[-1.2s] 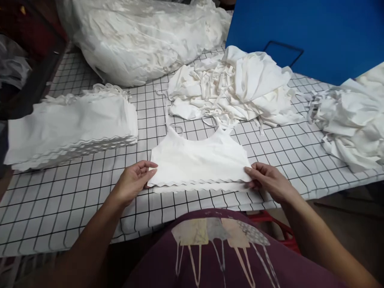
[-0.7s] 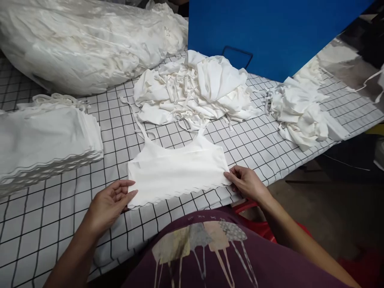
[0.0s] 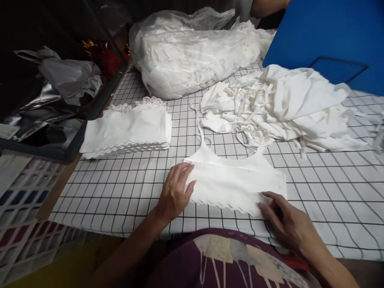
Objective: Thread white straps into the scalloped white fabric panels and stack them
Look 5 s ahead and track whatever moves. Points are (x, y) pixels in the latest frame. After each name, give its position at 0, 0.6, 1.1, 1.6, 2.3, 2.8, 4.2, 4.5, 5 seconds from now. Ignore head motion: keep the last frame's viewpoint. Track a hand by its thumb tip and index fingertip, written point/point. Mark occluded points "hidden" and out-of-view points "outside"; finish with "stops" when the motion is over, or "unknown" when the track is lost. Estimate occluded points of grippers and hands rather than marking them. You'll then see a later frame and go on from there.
thin white strap: (259, 146) (259, 146) (269, 134) (307, 186) (276, 160) (280, 150) (265, 154) (263, 155) (258, 158)
left hand: (192, 181)/(194, 168) (260, 179)/(268, 171) (263, 174)/(266, 164) (263, 173)/(267, 162) (278, 174)/(275, 168) (272, 172)/(268, 176) (256, 175)/(256, 171) (252, 174)/(251, 171) (255, 170)/(253, 174)
right hand: (263, 206)/(264, 196) (283, 175)/(278, 177) (272, 117)/(271, 120) outside/(372, 179) (290, 157)/(286, 153) (292, 124)/(283, 116) (271, 159)/(271, 165) (266, 163)/(268, 166) (261, 168)/(265, 167)

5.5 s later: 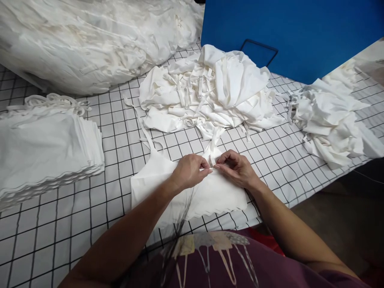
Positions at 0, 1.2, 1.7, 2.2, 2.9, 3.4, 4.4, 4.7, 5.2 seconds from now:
thin white strap: (212, 155) (209, 145) stops
thin white strap: (143, 128) (143, 128) (146, 135) (148, 133) (150, 135) (154, 133) (171, 172) (169, 176) (166, 176)
left hand: (212, 170)/(210, 173) (204, 192)/(208, 176) (171, 186)/(173, 166) (174, 187)/(175, 163) (174, 187)/(174, 163) stops
right hand: (217, 167)/(221, 164) (212, 158)/(210, 147) (157, 144)/(163, 146) (139, 138)/(145, 137) (142, 155)/(145, 145) (139, 135)/(140, 131) (179, 213)/(167, 185) (161, 175)/(175, 170) (168, 199)/(182, 196)

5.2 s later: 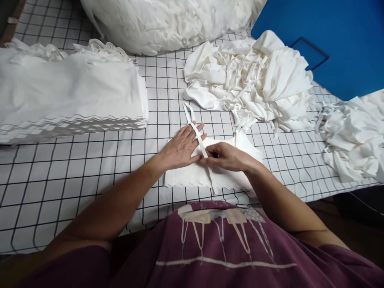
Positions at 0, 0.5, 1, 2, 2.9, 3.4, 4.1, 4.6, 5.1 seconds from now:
thin white strap: (202, 146) (210, 151) (202, 125) (199, 126) (200, 125) (199, 125) (201, 125) (198, 124) (196, 120)
left hand: (204, 156)/(207, 135) (205, 158)/(208, 135) (198, 150)/(199, 144) (199, 149)/(195, 149) (200, 149)/(196, 149) (200, 149)/(194, 150) (200, 145)/(199, 147) (197, 143)/(198, 147) (197, 143)/(203, 145)
right hand: (203, 163)/(215, 164) (244, 203)/(236, 203) (207, 134)/(207, 135) (204, 144)/(209, 145) (202, 144)/(210, 143) (200, 147)/(208, 145) (201, 141)/(207, 138) (205, 134)/(202, 125) (201, 141)/(198, 140)

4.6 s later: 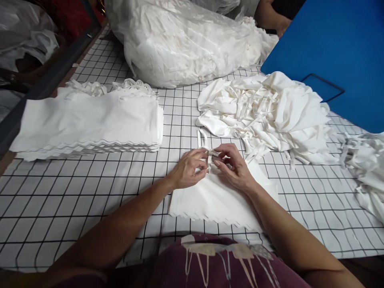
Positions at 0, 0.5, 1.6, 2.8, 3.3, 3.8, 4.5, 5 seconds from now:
right hand: (215, 163)/(213, 153) (211, 169)/(208, 167) (212, 172)/(214, 173) (207, 173)/(210, 174) stops

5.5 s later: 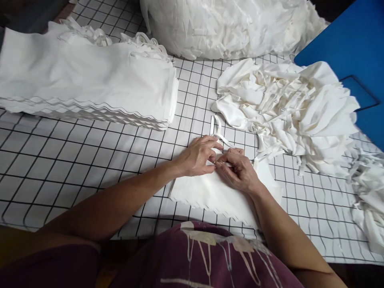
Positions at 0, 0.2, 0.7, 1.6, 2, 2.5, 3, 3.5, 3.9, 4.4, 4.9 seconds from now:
thin white strap: (222, 138) (222, 139) (222, 139) (222, 139) (221, 140) (221, 140) (221, 140) (220, 139) (221, 131) (229, 136) (215, 128)
left hand: (214, 165)/(209, 167) (214, 165)/(210, 167) (213, 165)/(209, 167) (214, 165)/(211, 167) (214, 165)/(212, 166) (213, 165)/(212, 165) (214, 165)/(212, 165) (215, 166)/(213, 164) (217, 165)/(215, 163) (217, 168)/(212, 164) (216, 180)/(226, 160)
right hand: (219, 164)/(220, 167) (220, 163)/(221, 167) (219, 163)/(221, 167) (220, 165)/(222, 168) (226, 165)/(226, 167) (220, 166)/(220, 168) (223, 166)/(220, 166) (224, 161)/(222, 166) (222, 157)/(224, 163) (232, 132)/(228, 133) (218, 109)/(221, 109)

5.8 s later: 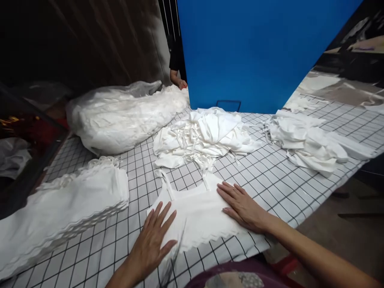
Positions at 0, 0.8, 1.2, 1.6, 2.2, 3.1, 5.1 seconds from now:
white scalloped fabric panel: hidden (211, 141) (201, 215) (172, 215) (194, 205) (192, 213) (179, 157)
white fabric piece: hidden (226, 122) (253, 191) (258, 157) stops
left hand: (173, 236)/(178, 213) (213, 152)/(207, 137) (200, 184)/(201, 190) (152, 183)/(161, 187) (152, 195)/(155, 196) (155, 237)/(152, 254) (124, 166)/(125, 167)
right hand: (225, 205)/(216, 190) (227, 88)/(221, 99) (248, 109)/(259, 129) (247, 141)/(252, 140) (212, 167)/(217, 170) (232, 197)/(239, 199) (220, 138)/(224, 137)

